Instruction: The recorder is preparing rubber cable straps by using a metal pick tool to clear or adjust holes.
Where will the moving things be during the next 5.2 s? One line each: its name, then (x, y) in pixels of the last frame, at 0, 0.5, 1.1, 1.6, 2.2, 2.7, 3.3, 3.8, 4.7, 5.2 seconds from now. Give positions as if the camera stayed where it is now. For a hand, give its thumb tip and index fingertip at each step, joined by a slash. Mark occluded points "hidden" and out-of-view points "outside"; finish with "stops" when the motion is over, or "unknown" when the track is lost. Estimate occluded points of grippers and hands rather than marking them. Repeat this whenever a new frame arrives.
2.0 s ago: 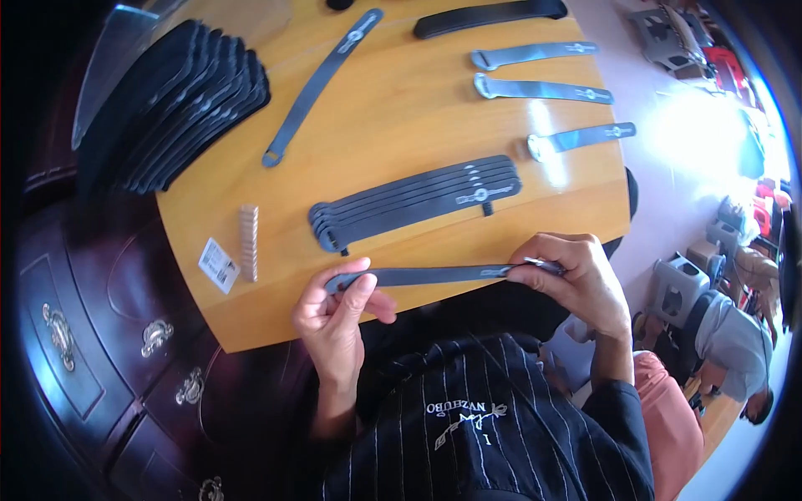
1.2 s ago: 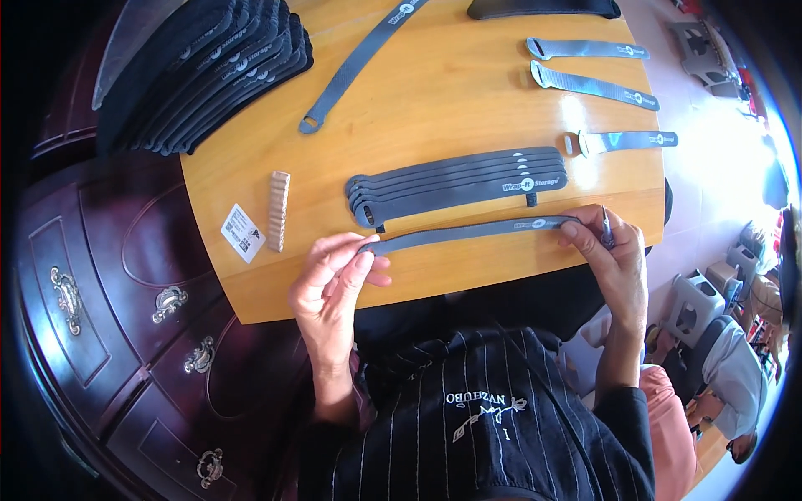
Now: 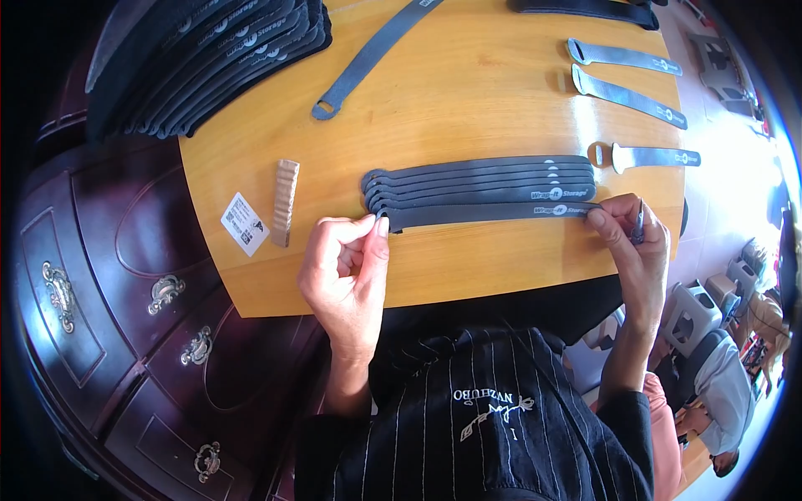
metal pick tool: (640, 223) (639, 222) (615, 215) (611, 210) (610, 195) (623, 223) (647, 188) (637, 171) (636, 241) (642, 229)
gray cable strap: (653, 157) (653, 157) (653, 157) (653, 157) (653, 157) (653, 157) (653, 157) (662, 164) (492, 230) (492, 220)
left hand: (384, 227)/(371, 226) (388, 224)/(377, 225) (368, 224)/(360, 230) (366, 226)/(356, 230) (369, 224)/(353, 228) (349, 225)/(346, 221) (371, 221)/(393, 200) (602, 169)/(596, 153) (384, 250)/(379, 244) (388, 232)/(375, 229)
right hand: (590, 216)/(598, 214) (594, 213)/(600, 213) (582, 211)/(593, 212) (578, 206)/(593, 212) (580, 196)/(594, 194) (581, 214)/(598, 208) (635, 185)/(639, 180) (629, 171)/(630, 150) (597, 234)/(596, 230) (598, 221)/(601, 224)

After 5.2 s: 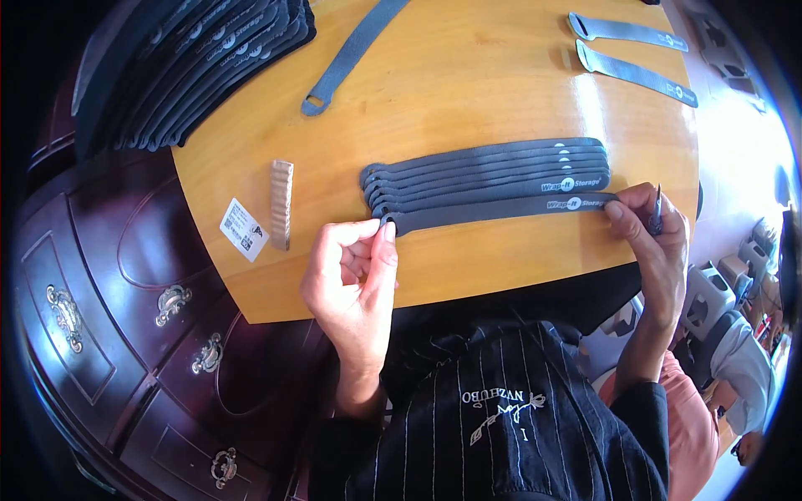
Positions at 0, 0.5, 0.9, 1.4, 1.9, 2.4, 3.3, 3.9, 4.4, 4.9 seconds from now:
metal pick tool: (657, 213) (656, 208) (631, 200) (626, 182) (560, 192) (632, 82) (626, 254) (643, 218) (648, 213) (637, 204)
gray cable strap: (639, 75) (639, 75) (639, 75) (639, 75) (639, 75) (632, 88) (508, 253) (495, 219) (496, 214) (491, 209)
left hand: (391, 229)/(377, 226) (390, 229)/(376, 226) (372, 226)/(357, 228) (368, 224)/(351, 227) (384, 215)/(388, 217) (473, 254)/(478, 244) (414, 279)/(412, 253) (389, 240)/(372, 228) (386, 237)/(371, 227) (373, 236)/(360, 231)
right hand: (610, 206)/(614, 208) (609, 204)/(615, 203) (595, 196)/(608, 200) (594, 187)/(613, 186) (539, 197)/(573, 202) (622, 93)/(629, 76) (588, 258)/(601, 248) (605, 219)/(605, 212) (604, 212)/(607, 203) (594, 202)/(601, 199)

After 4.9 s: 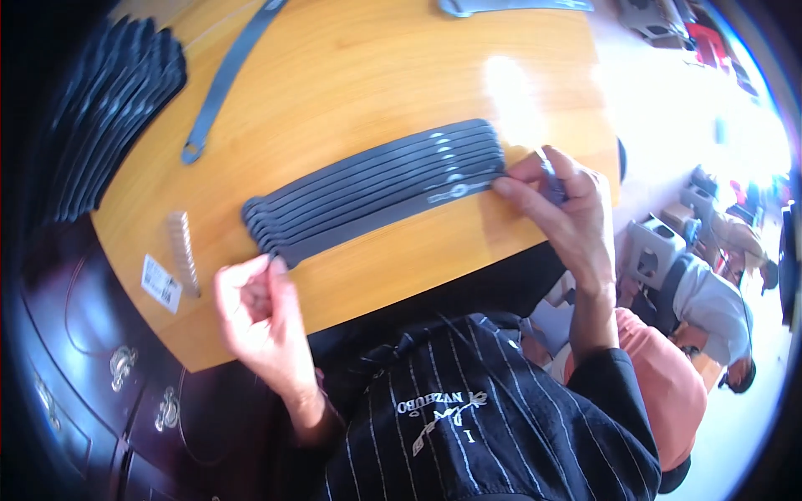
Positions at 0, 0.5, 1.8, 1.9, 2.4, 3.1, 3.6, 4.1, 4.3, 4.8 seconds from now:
metal pick tool: (551, 178) (542, 170) (491, 139) (514, 120) (542, 35) (500, 260) (570, 215) (567, 189) (565, 183) (568, 195)
gray cable strap: (514, 3) (514, 3) (514, 3) (514, 3) (569, 69) (405, 280) (410, 237) (393, 225) stops
left hand: (277, 265)/(263, 263) (274, 259)/(264, 261) (263, 240)/(285, 237) (266, 243)/(288, 238) (422, 271)/(421, 233) (330, 310)/(322, 293) (302, 280)/(292, 260) (295, 267)/(276, 261) stops
right hand: (502, 185)/(510, 180) (495, 183)/(509, 179) (462, 142)/(471, 163) (479, 118)/(485, 133) (528, 47)/(538, 39) (490, 262)/(499, 247) (517, 224)/(526, 217) (517, 199)/(524, 191) (513, 194)/(522, 187) (512, 203)/(532, 197)

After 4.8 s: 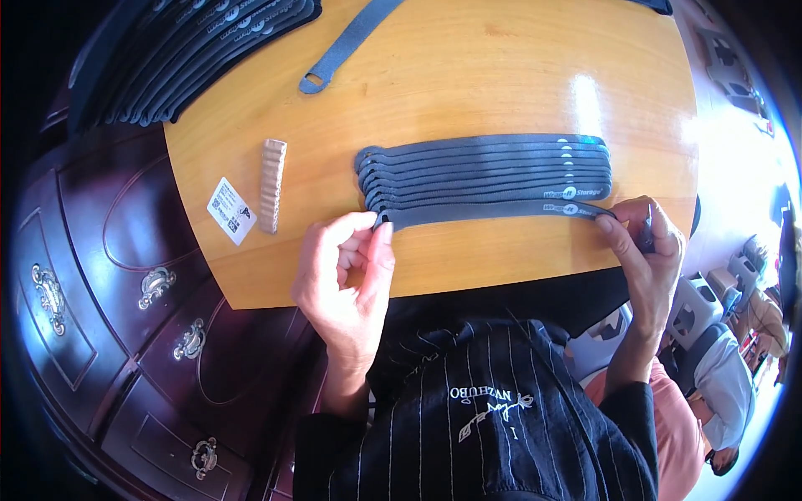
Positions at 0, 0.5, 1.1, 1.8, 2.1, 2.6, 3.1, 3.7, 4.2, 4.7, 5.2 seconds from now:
metal pick tool: (648, 229) (645, 249) (492, 383) (474, 357) (473, 219) (465, 183) (475, 187) (537, 359) (527, 336) (524, 374) (522, 308)
gray cable strap: (490, 209) (499, 214) (462, 251) (447, 254) (396, 255) (306, 265) (270, 374) (427, 318) (415, 278) (404, 271) (423, 252)
left hand: (387, 231)/(368, 222) (392, 229)/(376, 219) (389, 229)/(380, 213) (444, 254)/(448, 228) (408, 241)/(402, 218) (277, 255)/(272, 246) (250, 360)/(247, 346) (461, 302)/(479, 269) (267, 227)/(285, 203) (347, 213)/(438, 198) (321, 183)/(378, 158)
right hand: (599, 222)/(617, 222) (596, 245)/(611, 244) (481, 357)/(496, 344) (465, 352)/(471, 322) (478, 220)/(483, 217) (457, 196)/(473, 209) (466, 211)/(486, 210) (501, 373)/(511, 341) (496, 345)/(505, 329) (479, 365)/(481, 341) (486, 312)/(491, 293)

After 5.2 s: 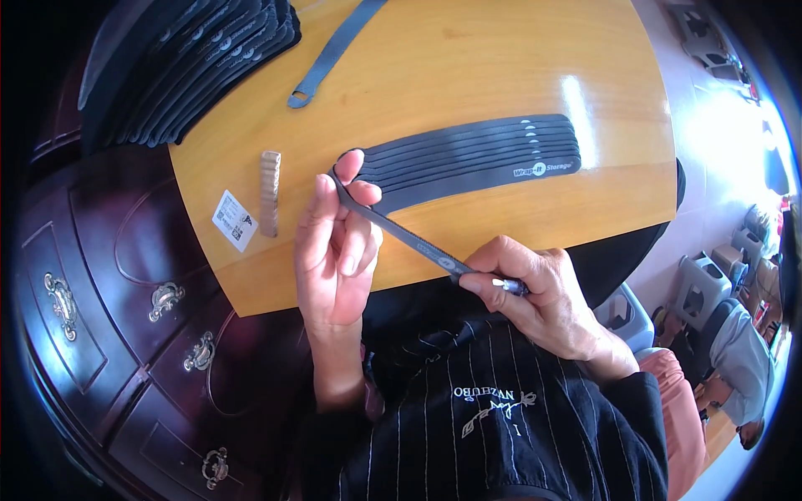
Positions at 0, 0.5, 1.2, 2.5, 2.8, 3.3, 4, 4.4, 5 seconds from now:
metal pick tool: (509, 286) (471, 252) (404, 222) hidden (462, 335) (612, 269) (633, 204) (634, 199) (630, 198)
gray cable strap: (401, 233) (394, 215) (325, 197) hidden (346, 368) (466, 259) (468, 207) stops
left hand: (309, 185)/(357, 157) (281, 177)/(321, 173) (334, 194)/(324, 144) unknown
right hand: (474, 292)/(476, 274) (449, 261)/(459, 246) (415, 246)/(413, 209) (114, 484)/(118, 431) (470, 364)/(461, 328) (569, 276)/(581, 266) (582, 204)/(588, 205) (583, 197)/(591, 201) (581, 194)/(588, 197)

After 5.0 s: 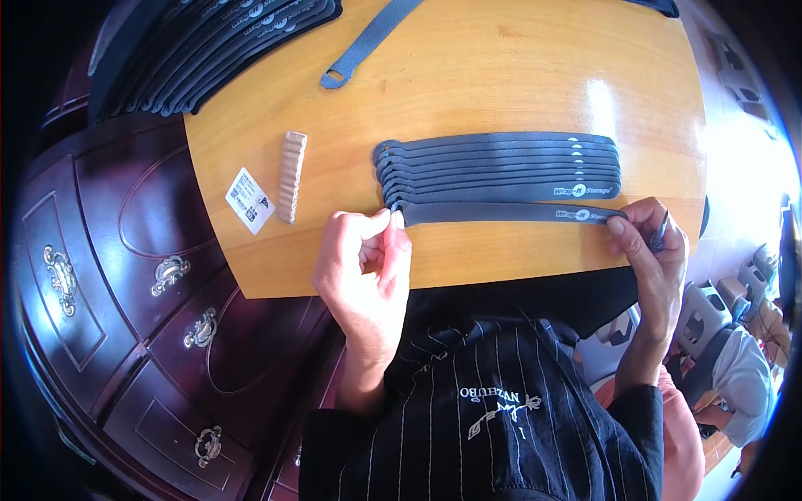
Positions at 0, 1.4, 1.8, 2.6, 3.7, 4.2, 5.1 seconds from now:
metal pick tool: (660, 232) (633, 209) (624, 199) (648, 222) (495, 73) (557, 290) (660, 241)
gray cable strap: (506, 213) (517, 200) (512, 201) (509, 209) stops
gray cable strap: (378, 28) (378, 28) (378, 28) (378, 28) (398, 8) (427, 276) (505, 222)
left hand: (399, 226)/(387, 224) (378, 219)/(367, 224) (372, 220)/(357, 221) (388, 239)/(397, 237) (340, 82)/(317, 86) (333, 292)/(308, 282) (404, 227)/(388, 226)
right hand: (613, 219)/(620, 222) (597, 202)/(619, 212) (593, 198)/(616, 204) (603, 212)/(609, 225) (502, 89)/(494, 62) (521, 285)/(538, 257) (610, 236)/(613, 227)

